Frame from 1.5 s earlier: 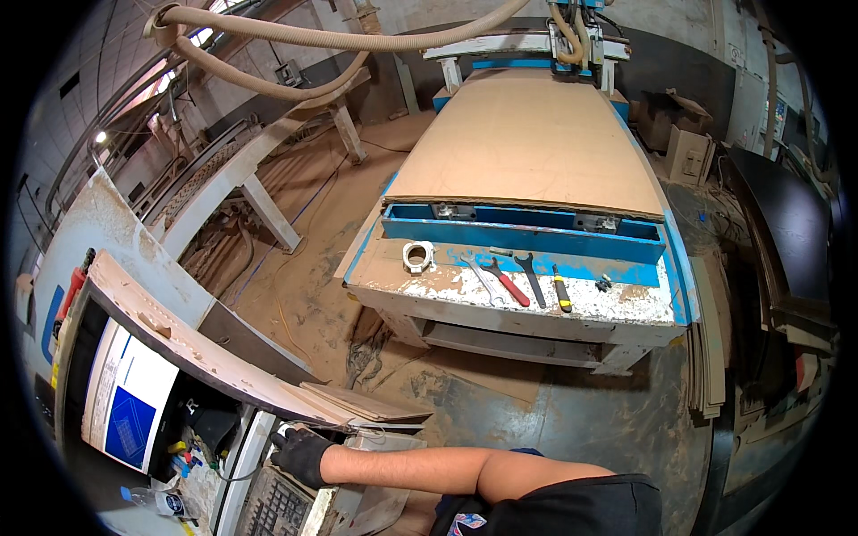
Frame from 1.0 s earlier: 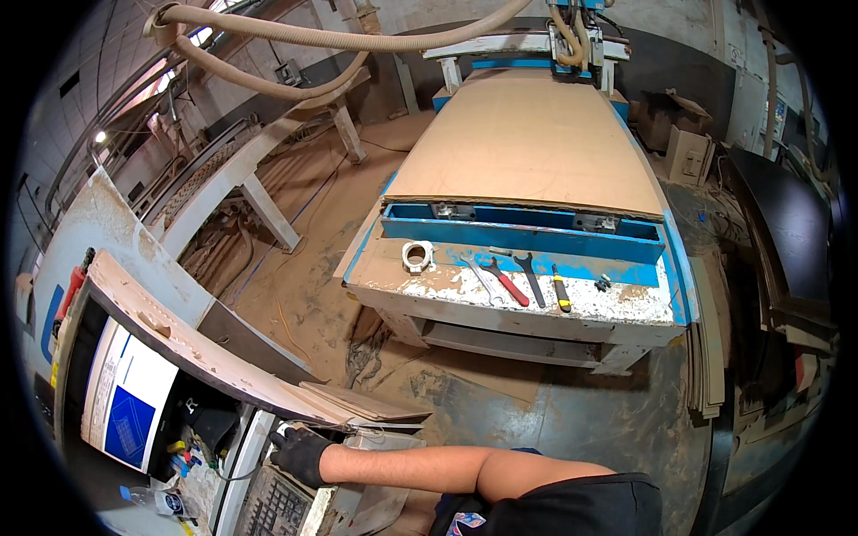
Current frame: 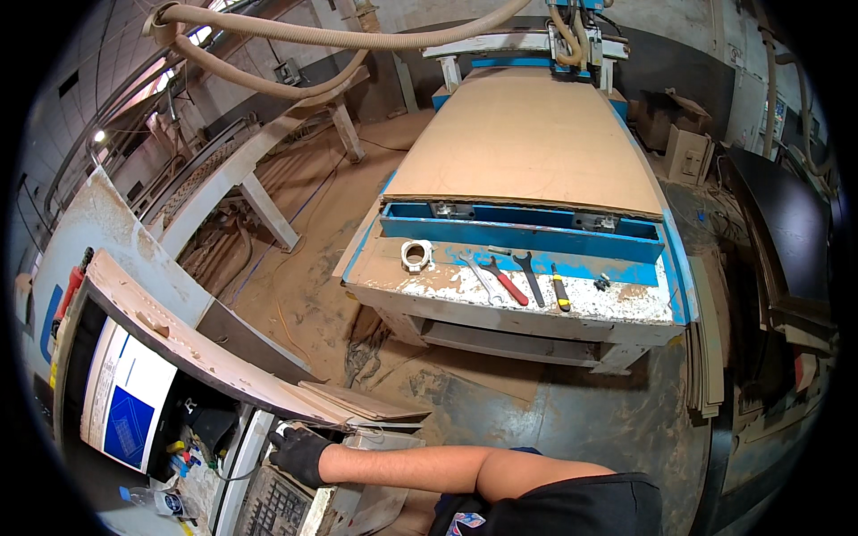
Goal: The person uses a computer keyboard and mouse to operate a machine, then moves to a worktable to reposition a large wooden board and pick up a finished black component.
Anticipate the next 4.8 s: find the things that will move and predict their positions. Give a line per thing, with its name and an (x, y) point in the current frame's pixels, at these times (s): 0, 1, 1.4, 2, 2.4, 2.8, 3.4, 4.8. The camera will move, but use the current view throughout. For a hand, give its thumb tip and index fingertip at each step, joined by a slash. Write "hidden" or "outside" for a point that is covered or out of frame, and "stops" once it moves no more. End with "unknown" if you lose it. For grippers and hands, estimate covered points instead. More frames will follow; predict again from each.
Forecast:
computer mouse: (284, 437) hidden hidden hidden hidden (299, 455) (282, 465) (290, 428)
left hand: outside (436, 500)/(422, 501) (485, 487)/(470, 494) (500, 481)/(482, 489) (476, 511)/(455, 520) outside outside outside
right hand: (296, 467)/(282, 458) (460, 468)/(448, 457) (565, 438)/(558, 435) (585, 420)/(578, 410) (559, 423)/(549, 412) (410, 458)/(392, 456) (296, 478)/(273, 470) (300, 465)/(284, 451)

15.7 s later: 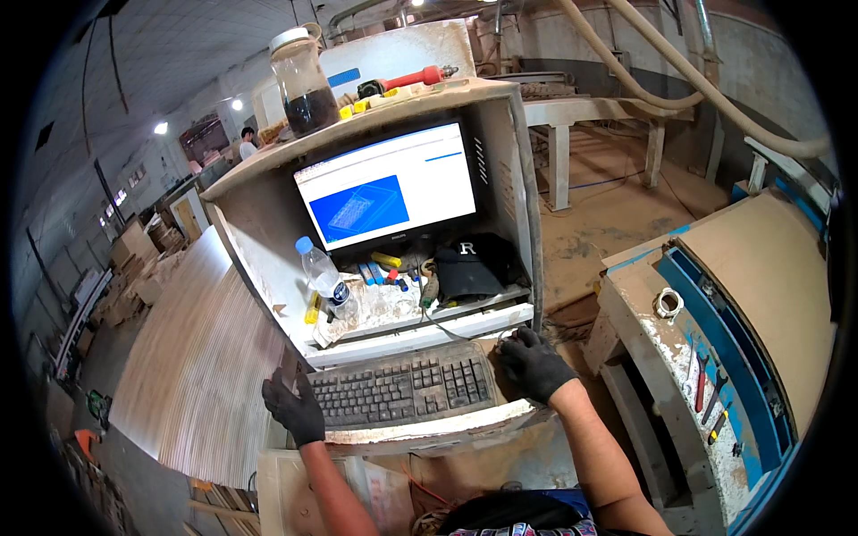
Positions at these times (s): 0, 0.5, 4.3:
left hand: (298, 376)/(276, 372) (299, 419)/(292, 413) unknown

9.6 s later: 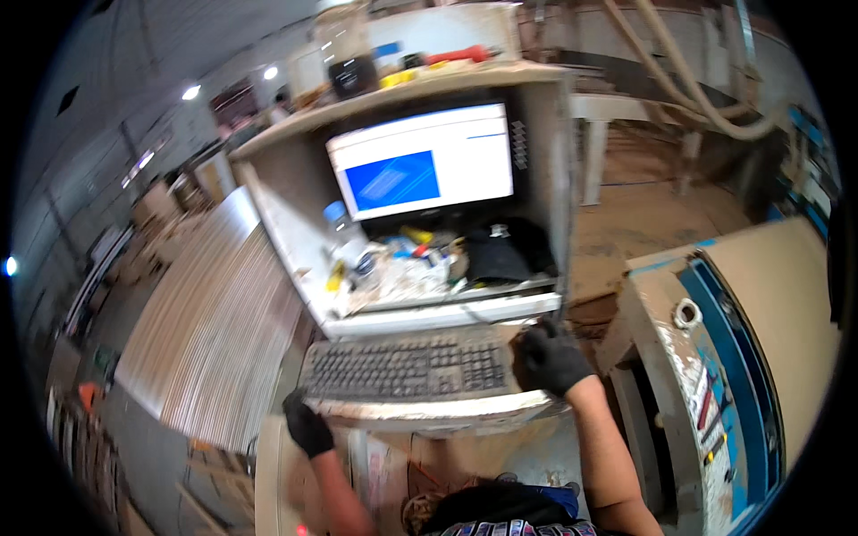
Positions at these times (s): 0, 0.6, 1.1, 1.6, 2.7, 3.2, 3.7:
left hand: (303, 400)/(306, 390) (310, 398)/(311, 389) (290, 388)/(301, 381) (289, 386)/(302, 383) (293, 386)/(304, 382) (301, 395)/(305, 388) (301, 396)/(305, 390)

